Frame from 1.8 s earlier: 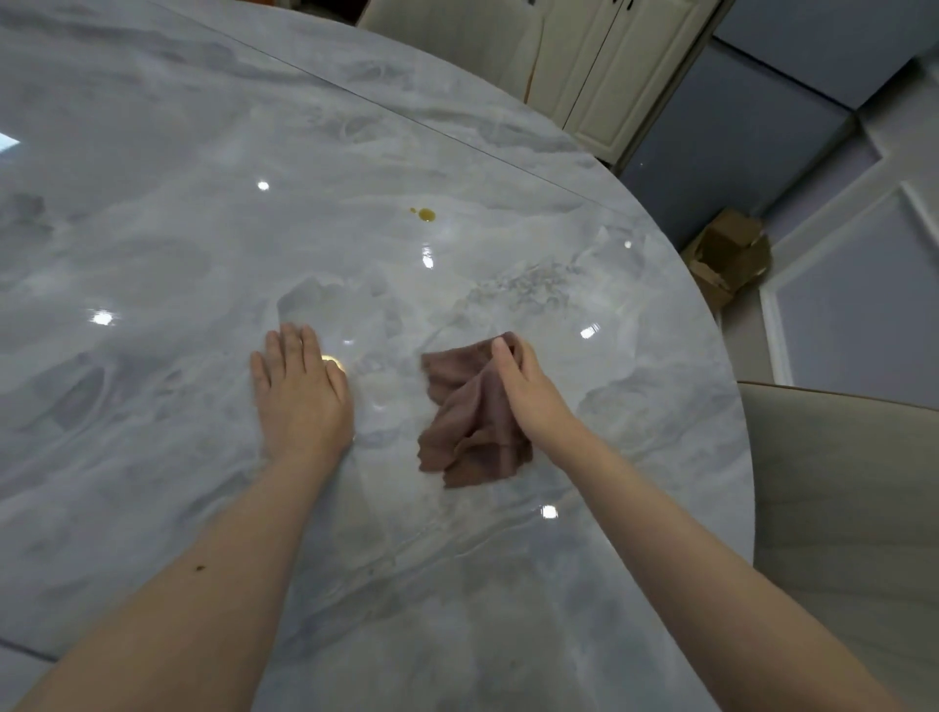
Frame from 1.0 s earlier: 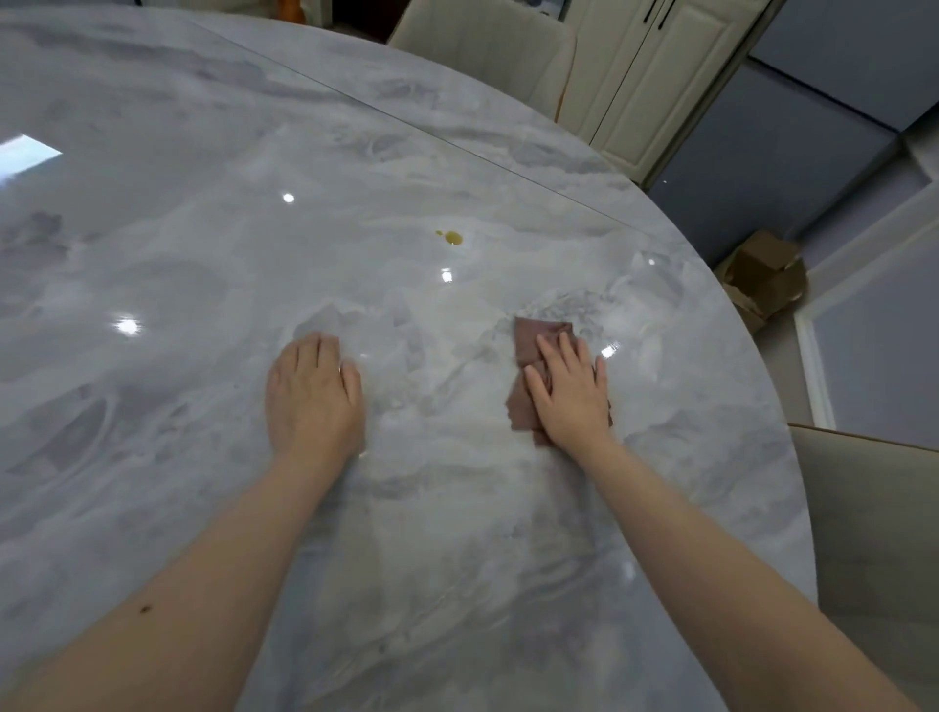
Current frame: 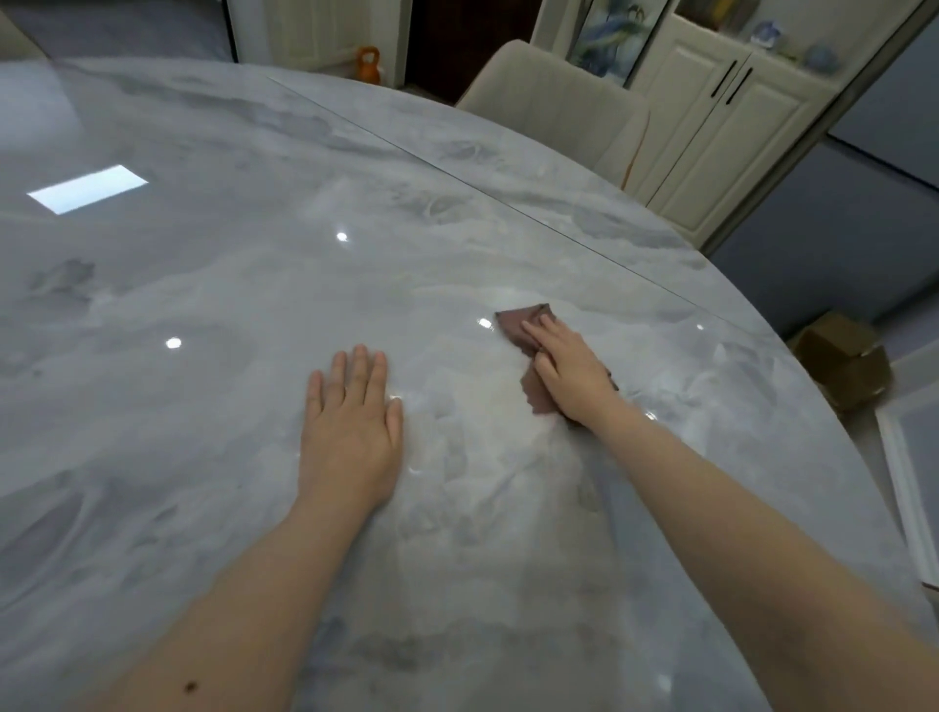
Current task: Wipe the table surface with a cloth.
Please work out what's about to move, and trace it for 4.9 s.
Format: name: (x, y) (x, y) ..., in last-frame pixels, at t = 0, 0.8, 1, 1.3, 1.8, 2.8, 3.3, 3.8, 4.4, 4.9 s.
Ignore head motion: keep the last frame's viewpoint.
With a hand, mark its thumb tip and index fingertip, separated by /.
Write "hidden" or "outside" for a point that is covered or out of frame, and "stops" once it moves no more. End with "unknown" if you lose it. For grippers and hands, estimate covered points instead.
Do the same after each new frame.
mauve cleaning cloth: (550, 363) (463, 402) (565, 470) (406, 489) (564, 538) outside outside outside outside outside
left hand: (393, 398)/(372, 355) (383, 391)/(369, 349) (354, 440)/(355, 392) (269, 594)/(264, 529) (285, 640)/(276, 562) outside outside unknown
right hand: (537, 351)/(528, 323) (451, 399)/(439, 363) (550, 464)/(535, 422) (384, 489)/(383, 442) (535, 537)/(539, 482) outside outside outside outside outside

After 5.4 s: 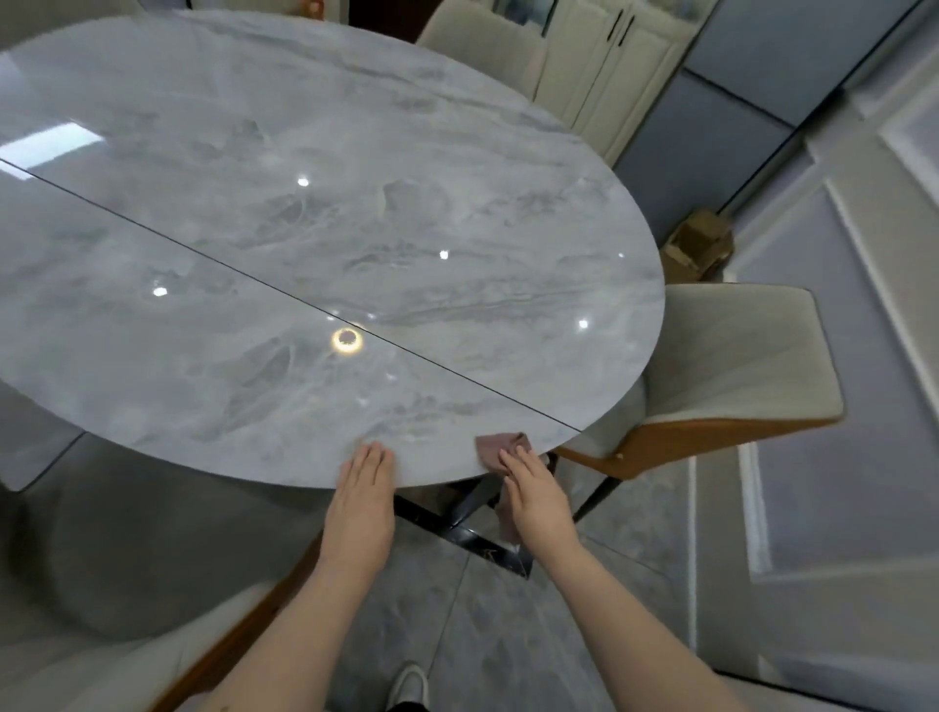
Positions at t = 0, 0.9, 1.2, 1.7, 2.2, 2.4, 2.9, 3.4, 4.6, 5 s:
mauve cleaning cloth: (509, 473) (335, 396) outside hidden hidden hidden hidden outside outside outside
left hand: (373, 497)/(380, 471) (271, 272)/(317, 302) outside unknown
right hand: (507, 476)/(501, 451) (329, 356)/(324, 327) outside unknown

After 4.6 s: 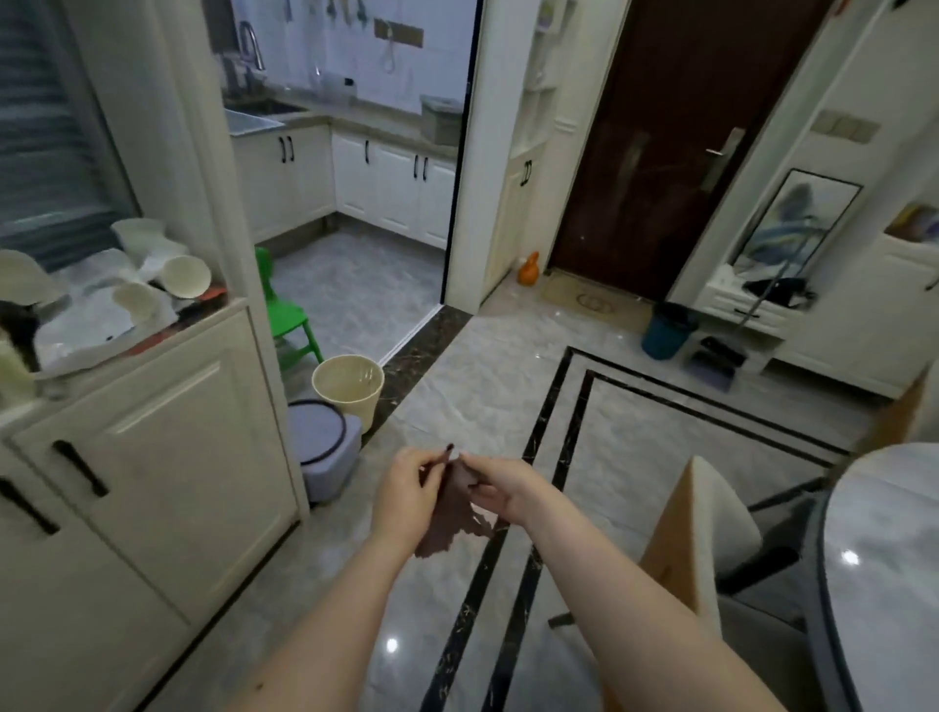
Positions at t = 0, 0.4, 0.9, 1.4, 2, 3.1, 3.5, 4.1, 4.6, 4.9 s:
mauve cleaning cloth: (452, 506) (520, 374) (561, 291) (663, 275) (750, 260) (932, 278) outside outside outside outside
left hand: (439, 464)/(446, 457) (512, 350)/(521, 342) (535, 280)/(546, 260) (651, 251)/(653, 249) (767, 244)/(768, 234) (906, 271)/(909, 267) outside outside outside outside
right hand: (454, 459)/(458, 465) (516, 334)/(520, 342) (577, 269)/(575, 268) (692, 257)/(691, 260) (762, 253)/(769, 250) outside outside outside outside outside

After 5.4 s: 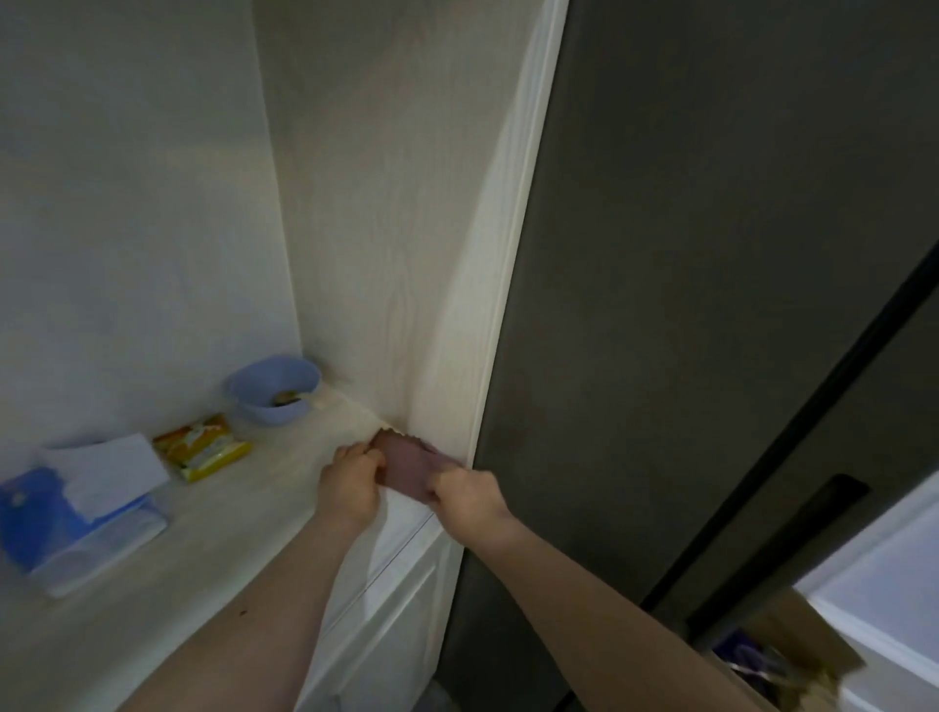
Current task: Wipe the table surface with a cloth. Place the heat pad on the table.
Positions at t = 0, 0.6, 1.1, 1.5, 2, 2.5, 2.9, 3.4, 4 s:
left hand: (371, 473)/(383, 467) (341, 509)/(347, 489) outside outside outside outside outside outside unknown
right hand: (442, 491)/(435, 491) (421, 509)/(408, 491) (275, 657)/(246, 628) outside outside outside outside outside unknown

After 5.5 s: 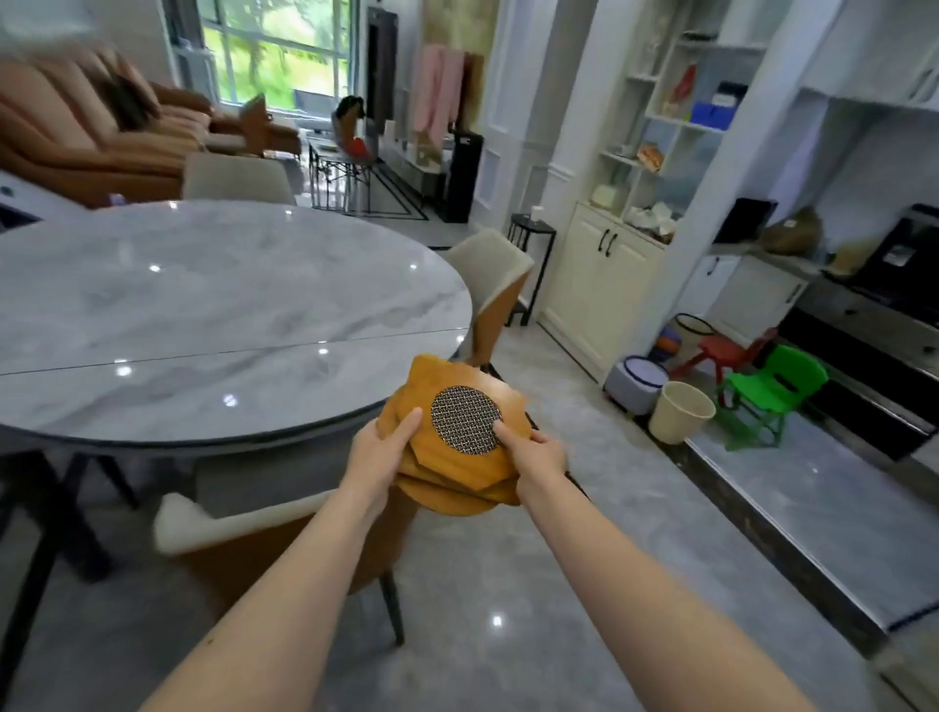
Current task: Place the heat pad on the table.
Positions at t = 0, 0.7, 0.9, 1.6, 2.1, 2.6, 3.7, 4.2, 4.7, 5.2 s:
octagonal wooden heat pad with mesh center: (467, 420) (286, 342) (285, 346) (285, 367) (281, 375) (274, 368) (275, 372) (275, 374) (279, 366) (279, 366)
square wooden heat pad with petal cutouts: (415, 448) (228, 369) (215, 351) (181, 374) (176, 376) (167, 375) (179, 367) (183, 368) (233, 352) (394, 330)
stacked yellow square and round wooden heat pads: (448, 493) (269, 406) (252, 399) (196, 413) (188, 418) (178, 419) (189, 411) (190, 413) (238, 398) (391, 372)
left hand: (423, 408)/(421, 412) (201, 342)/(216, 352) (188, 345)/(200, 356) (137, 384)/(134, 396) (128, 389)/(131, 393) (118, 389)/(118, 395) (133, 381)/(136, 384) (135, 380)/(139, 385) (187, 360)/(189, 367) (357, 330)/(358, 334)
right hand: (494, 420)/(518, 428) (308, 338)/(334, 349) (303, 334)/(323, 345) (310, 349)/(312, 354) (302, 354)/(308, 358) (250, 391)/(260, 364) (248, 391)/(261, 366) (248, 391)/(261, 367) (299, 351)/(296, 361) (428, 336)/(434, 341)

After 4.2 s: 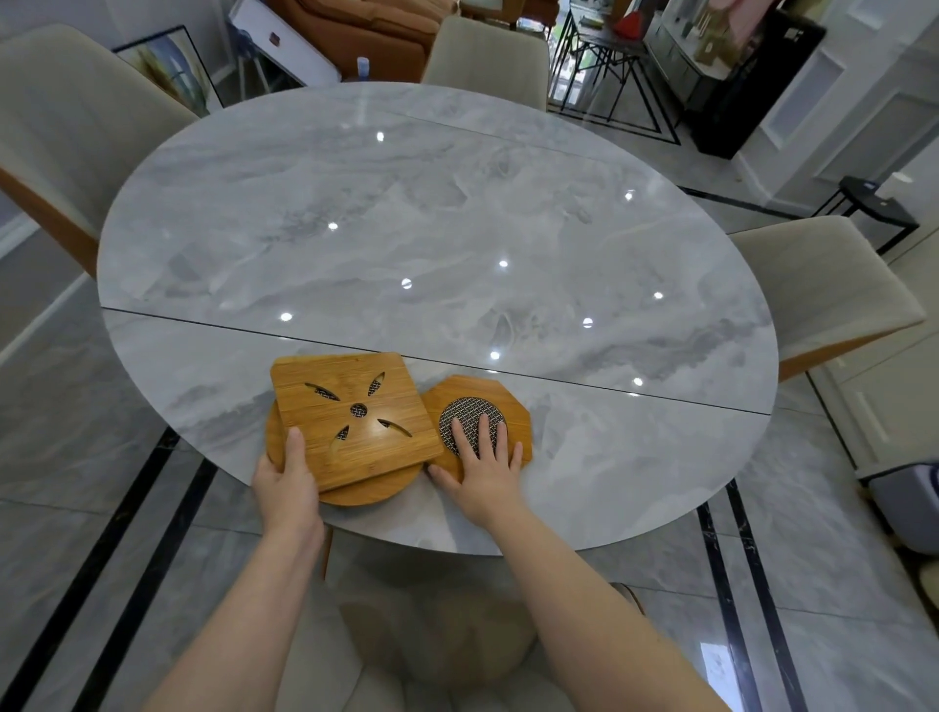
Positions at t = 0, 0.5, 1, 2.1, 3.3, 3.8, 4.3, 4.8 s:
square wooden heat pad with petal cutouts: (358, 411) (430, 418) (713, 484) outside (837, 184) (744, 186) (692, 230) (697, 256)
stacked yellow square and round wooden heat pads: (349, 484) (416, 494) (685, 563) outside (841, 226) (755, 228) (739, 275) (758, 299)
left hand: (292, 427)/(298, 423) (363, 427)/(365, 421) (651, 475)/(638, 464) outside (824, 194)/(809, 195) (753, 212)/(728, 223) (775, 292)/(751, 307) (801, 316)/(777, 331)
right hand: (432, 462)/(457, 416) (523, 437)/(512, 442) (780, 526)/(775, 521) outside (860, 191)/(840, 198) (758, 176)/(745, 184) (705, 210)/(692, 218) (705, 232)/(694, 239)

